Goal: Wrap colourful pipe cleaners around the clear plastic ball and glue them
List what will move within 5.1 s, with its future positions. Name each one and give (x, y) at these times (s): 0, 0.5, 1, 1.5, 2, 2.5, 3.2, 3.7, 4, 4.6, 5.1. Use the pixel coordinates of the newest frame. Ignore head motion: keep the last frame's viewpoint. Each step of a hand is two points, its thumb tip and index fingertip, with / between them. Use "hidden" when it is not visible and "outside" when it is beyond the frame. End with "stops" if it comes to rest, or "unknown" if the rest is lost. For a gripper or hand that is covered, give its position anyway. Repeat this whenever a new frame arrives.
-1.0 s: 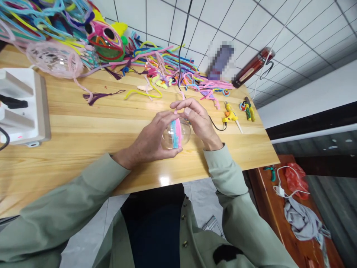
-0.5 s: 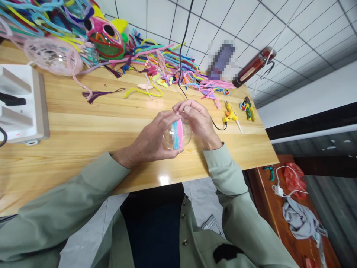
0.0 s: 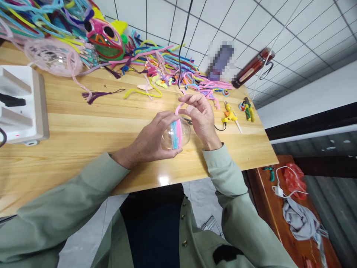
clear plastic ball wrapped in blue and pink: (176, 134) (176, 133) (178, 137) (176, 133) (170, 123) (169, 121) (169, 121) (169, 122) (170, 123) (172, 124) (162, 114)
pink pipe cleaner: (178, 123) (180, 125) (181, 131) (179, 128) (172, 115) (170, 113) (170, 114) (171, 117) (168, 120) (165, 121) (154, 117)
left hand: (176, 146)/(183, 118) (176, 148)/(180, 113) (177, 150)/(188, 120) (178, 148)/(184, 118) (177, 137)/(173, 107) (175, 135)/(169, 107) (177, 136)/(168, 105) (179, 137)/(170, 109) (175, 133)/(167, 106) (172, 134)/(170, 104) (158, 111)/(163, 97)
right hand: (189, 105)/(189, 105) (178, 111)/(179, 112) (176, 112)/(178, 113) (176, 106)/(174, 110) (179, 114)/(179, 110) (170, 128)/(171, 121) (171, 128)/(169, 118) (177, 121)/(173, 111) (180, 105)/(173, 107) (176, 112)/(173, 114) (174, 112)/(171, 113)

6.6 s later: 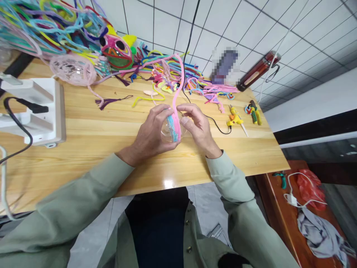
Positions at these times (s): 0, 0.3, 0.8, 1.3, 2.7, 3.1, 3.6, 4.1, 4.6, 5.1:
clear plastic ball wrapped in blue and pink: (173, 127) (176, 130) (176, 133) (177, 133) (174, 131) (152, 111) (156, 112) (159, 115) (158, 127) (155, 134)
pink pipe cleaner: (175, 106) (179, 110) (191, 110) (187, 112) (174, 111) (140, 94) (148, 94) (151, 96) (160, 105) (155, 109)
yellow hot glue gun: (235, 118) (235, 118) (235, 118) (235, 118) (235, 118) (235, 118) (238, 115) (242, 111) (236, 76) (218, 103)
left hand: (181, 141)/(174, 112) (181, 142)/(179, 116) (179, 143)/(180, 118) (181, 144)/(181, 118) (173, 145)/(175, 112) (150, 123)/(155, 94) (154, 128)/(152, 95) (161, 129)/(157, 96) (144, 131)/(164, 103) (130, 136)/(165, 111)
right hand: (180, 119)/(175, 112) (182, 118)/(176, 113) (190, 111)/(185, 112) (181, 117)/(182, 119) (195, 111)/(195, 111) (200, 120)/(197, 116) unknown

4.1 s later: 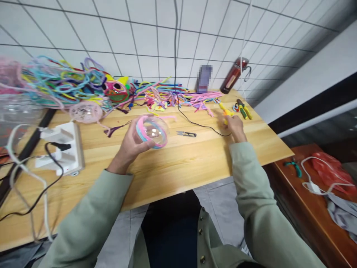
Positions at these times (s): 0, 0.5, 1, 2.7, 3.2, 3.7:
clear plastic ball wrapped in blue and pink: (153, 132) (152, 141) (152, 147) hidden hidden (151, 156)
pink pipe cleaner: (144, 119) (151, 125) (148, 128) hidden hidden (148, 133)
yellow hot glue gun: (226, 112) (195, 94) (190, 114) (185, 121) stops
left hand: (155, 142)/(149, 118) (141, 146)/(154, 122) (131, 152)/(157, 127) unknown
right hand: (220, 112)/(220, 118) (193, 112)/(191, 108) (189, 128)/(186, 128) (182, 135)/(178, 135) stops

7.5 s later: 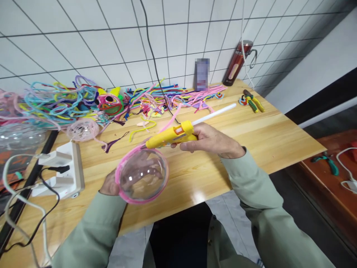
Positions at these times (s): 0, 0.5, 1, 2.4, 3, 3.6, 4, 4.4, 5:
clear plastic ball wrapped in blue and pink: (143, 175) (154, 169) (166, 163) (169, 159) (167, 155) (164, 152) (164, 152) (165, 152) (167, 153)
pink pipe cleaner: (136, 150) (148, 145) (162, 140) (169, 137) (165, 135) (165, 136) (165, 136) (165, 137) (168, 135)
yellow hot glue gun: (173, 135) (231, 91) (227, 113) (224, 115) stops
right hand: (177, 150)/(172, 146) (217, 99)/(223, 105) (224, 108)/(226, 112) (159, 149)/(169, 145) (158, 146)/(164, 141) (158, 146)/(164, 141) (157, 146)/(163, 138) (156, 146)/(163, 138) (159, 141)/(164, 137)

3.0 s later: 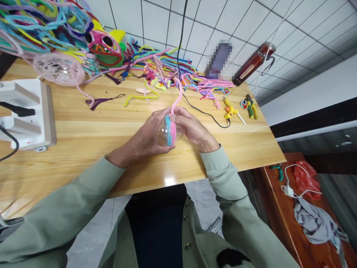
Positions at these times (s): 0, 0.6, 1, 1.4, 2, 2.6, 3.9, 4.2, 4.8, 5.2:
left hand: (175, 146)/(176, 109) (176, 140)/(176, 115) (176, 136)/(173, 114) (176, 139)/(172, 116) (175, 145)/(171, 113) (176, 136)/(168, 116) (174, 134)/(166, 118) (172, 133)/(165, 126) (169, 127)/(165, 129) (169, 126)/(164, 116)

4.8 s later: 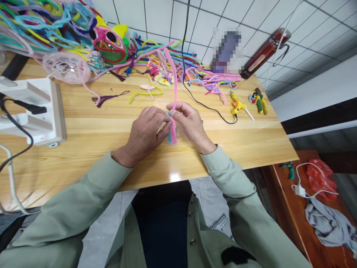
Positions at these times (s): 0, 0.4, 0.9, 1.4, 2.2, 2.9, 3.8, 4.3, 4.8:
clear plastic ball wrapped in blue and pink: (170, 130) (171, 128) (170, 126) (169, 125) (171, 121) (168, 124) (167, 123) (168, 123) (170, 124)
left hand: (173, 122)/(169, 125) (173, 122)/(168, 112) (179, 127)/(173, 109) (178, 129)/(171, 108) (174, 132)/(169, 108) (179, 135)/(170, 110) unknown
right hand: (167, 108)/(167, 109) (167, 108)/(168, 109) (167, 109)/(167, 109) (166, 110)/(166, 110) (174, 104)/(174, 108) (169, 108)/(170, 108) (168, 108)/(169, 108) (168, 108)/(170, 107) (171, 105)/(172, 106)

